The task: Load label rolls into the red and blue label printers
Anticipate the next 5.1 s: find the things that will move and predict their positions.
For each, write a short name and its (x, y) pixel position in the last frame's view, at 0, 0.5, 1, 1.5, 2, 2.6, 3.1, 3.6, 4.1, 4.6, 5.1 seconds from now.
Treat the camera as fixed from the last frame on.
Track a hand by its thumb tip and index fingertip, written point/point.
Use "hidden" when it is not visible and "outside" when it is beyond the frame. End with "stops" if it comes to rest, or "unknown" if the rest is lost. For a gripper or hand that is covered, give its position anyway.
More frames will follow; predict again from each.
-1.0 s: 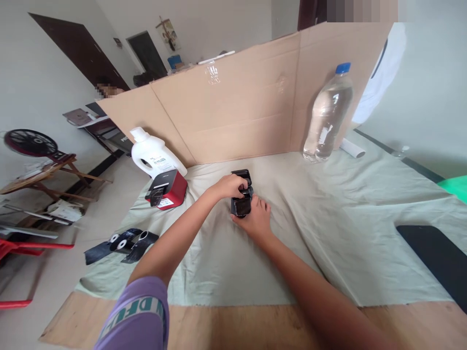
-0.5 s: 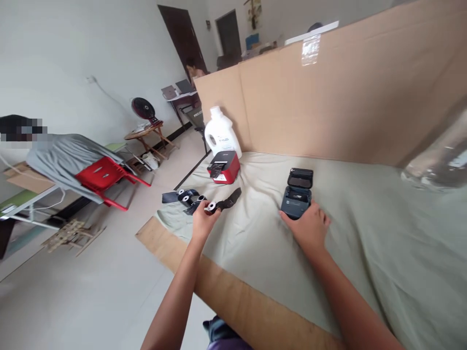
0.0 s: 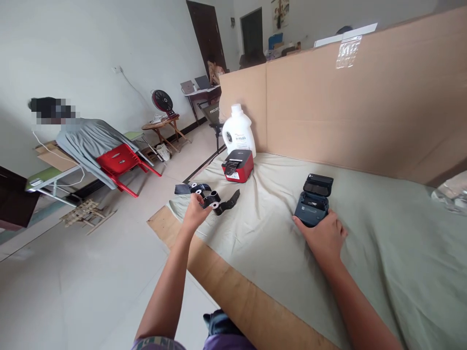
dark patterned label roll: (214, 195) (210, 195) (255, 187) (319, 200) (314, 201) (313, 200) (314, 205) (312, 209) hidden hidden hidden
right hand: (297, 216)/(325, 210) (296, 216)/(326, 209) (308, 212)/(326, 202) (330, 204)/(321, 198) (324, 200)/(317, 195) (323, 201)/(322, 197) (318, 201)/(315, 196) (326, 187)/(333, 181) (325, 205)/(319, 193) (324, 206)/(324, 192) (322, 218)/(326, 201)

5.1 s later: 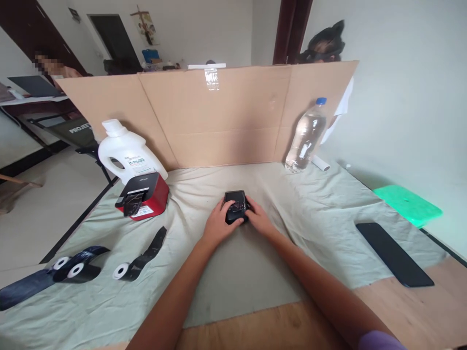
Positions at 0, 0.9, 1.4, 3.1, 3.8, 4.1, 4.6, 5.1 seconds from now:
blue label printer: (236, 207) (320, 185) stops
red label printer with black lid: (145, 197) (145, 197) (145, 197) (227, 203) (235, 215) stops
left hand: (239, 217)/(234, 202) (321, 200)/(319, 183) (328, 201)/(325, 186) (211, 212)/(206, 195) (220, 228)/(213, 208) (222, 228)/(214, 208) (220, 228)/(219, 223) (215, 226)/(218, 224)
right hand: (244, 210)/(242, 194) (323, 186)/(323, 178) (328, 186)/(328, 181) (230, 225)/(244, 192) (238, 237)/(254, 206) (239, 238)/(253, 206) (243, 233)/(251, 206) (249, 221)/(252, 198)

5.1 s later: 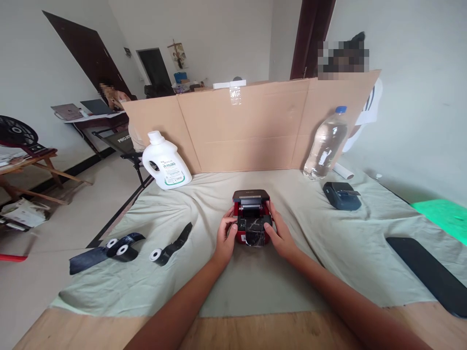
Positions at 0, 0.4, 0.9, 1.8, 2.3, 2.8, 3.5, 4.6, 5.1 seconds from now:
black label roll: (158, 256) (158, 256) (158, 256) (158, 256) (158, 256) (158, 256) (158, 255) (182, 237) (149, 249)
black marbled label roll: hidden (251, 214) (247, 210) (237, 220) (217, 214) (157, 219) (158, 226) stops
left hand: (235, 223)/(237, 223) (235, 224)/(238, 220) (235, 224)/(238, 221) (238, 224)/(245, 209) (221, 221)/(219, 209) (164, 220)/(155, 219) (162, 258)/(157, 250) (191, 237)/(188, 230) (159, 248)/(148, 233)
right hand: (266, 223)/(269, 201) (261, 205)/(254, 203) (250, 213)/(250, 211) (241, 213)/(232, 201) (233, 218)/(223, 210) (202, 295)/(190, 291) (203, 290)/(191, 283) (228, 237)/(224, 240) (216, 271)/(209, 273)

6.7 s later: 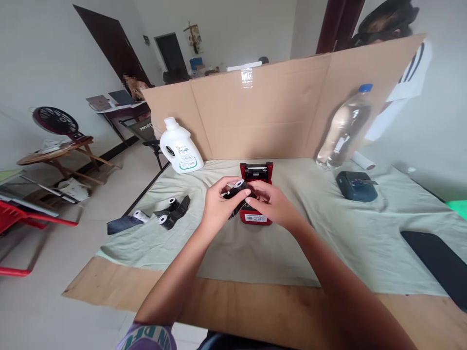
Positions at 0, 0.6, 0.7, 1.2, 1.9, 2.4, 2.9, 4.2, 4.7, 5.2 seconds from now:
black label roll: (165, 222) (165, 222) (165, 222) (165, 222) (165, 222) (165, 222) (165, 222) (125, 241) (132, 235) (133, 238)
black label roll: (240, 189) (260, 191) (258, 192) (256, 195) (256, 197) hidden hidden hidden hidden hidden
left hand: (246, 189)/(241, 181) (263, 204)/(262, 205) (260, 201)/(258, 202) (267, 208)/(267, 205) (264, 208)/(264, 211) (263, 214)/(260, 218) (242, 195)/(237, 202) (134, 237)/(128, 237) (144, 228)/(124, 227) (176, 204)/(172, 198)
right hand: (247, 198)/(241, 190) (263, 188)/(260, 185) (260, 189)/(256, 186) (258, 192)/(257, 191) (271, 166)/(269, 163) (271, 193)/(272, 178) stops

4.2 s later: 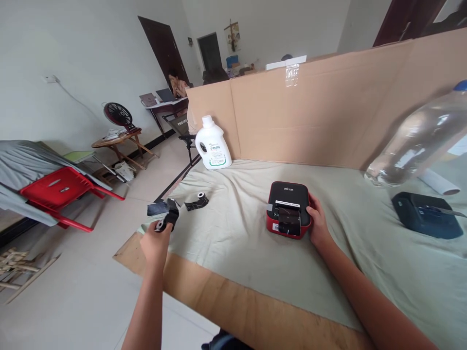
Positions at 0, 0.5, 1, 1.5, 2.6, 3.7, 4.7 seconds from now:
blue label printer: (426, 215) (426, 215) (426, 215) (426, 215) (426, 215) (425, 213) (287, 196)
red label printer with black lid: (289, 209) (289, 209) (289, 209) (289, 209) (213, 175) stops
black marbled label roll: (202, 198) (202, 198) (202, 198) (194, 210) stops
left hand: (168, 223)/(163, 222) (176, 217)/(161, 213) (205, 200)/(201, 193) (199, 203)/(191, 193) (203, 171)/(206, 169) (258, 246)/(267, 230) (257, 250)/(266, 237)
right hand: (306, 206)/(305, 192) (306, 207)/(306, 192) (306, 206)/(306, 192) (310, 208)/(307, 195) (210, 187)/(223, 167) (406, 218)/(449, 222) (277, 206)/(303, 197)

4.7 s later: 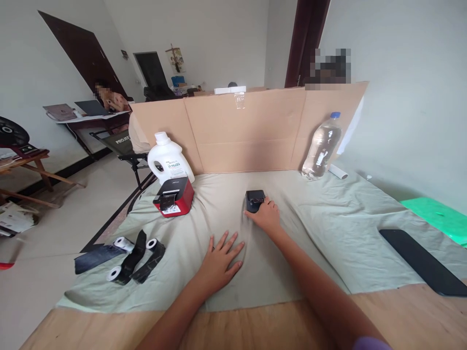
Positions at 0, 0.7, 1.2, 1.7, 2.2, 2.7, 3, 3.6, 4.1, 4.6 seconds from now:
blue label printer: (255, 201) (262, 201) (261, 203) (261, 203) (264, 204) (264, 199) (265, 197) (266, 198) (262, 197) (258, 198)
dark patterned label roll: hidden hidden hidden hidden hidden (257, 199) (257, 199) (260, 194) (191, 224) (169, 250)
left hand: (238, 262)/(244, 245) (249, 201)/(247, 202) (249, 200)/(246, 203) (249, 200)/(245, 203) (248, 205)/(248, 193) (252, 185)/(248, 190) (249, 182)/(246, 182) (258, 198)/(259, 195) (198, 227)/(190, 223) (172, 254)/(162, 252)
right hand: (247, 213)/(266, 199) (256, 219)/(265, 199) (255, 219)/(265, 199) (257, 218)/(266, 199) stops

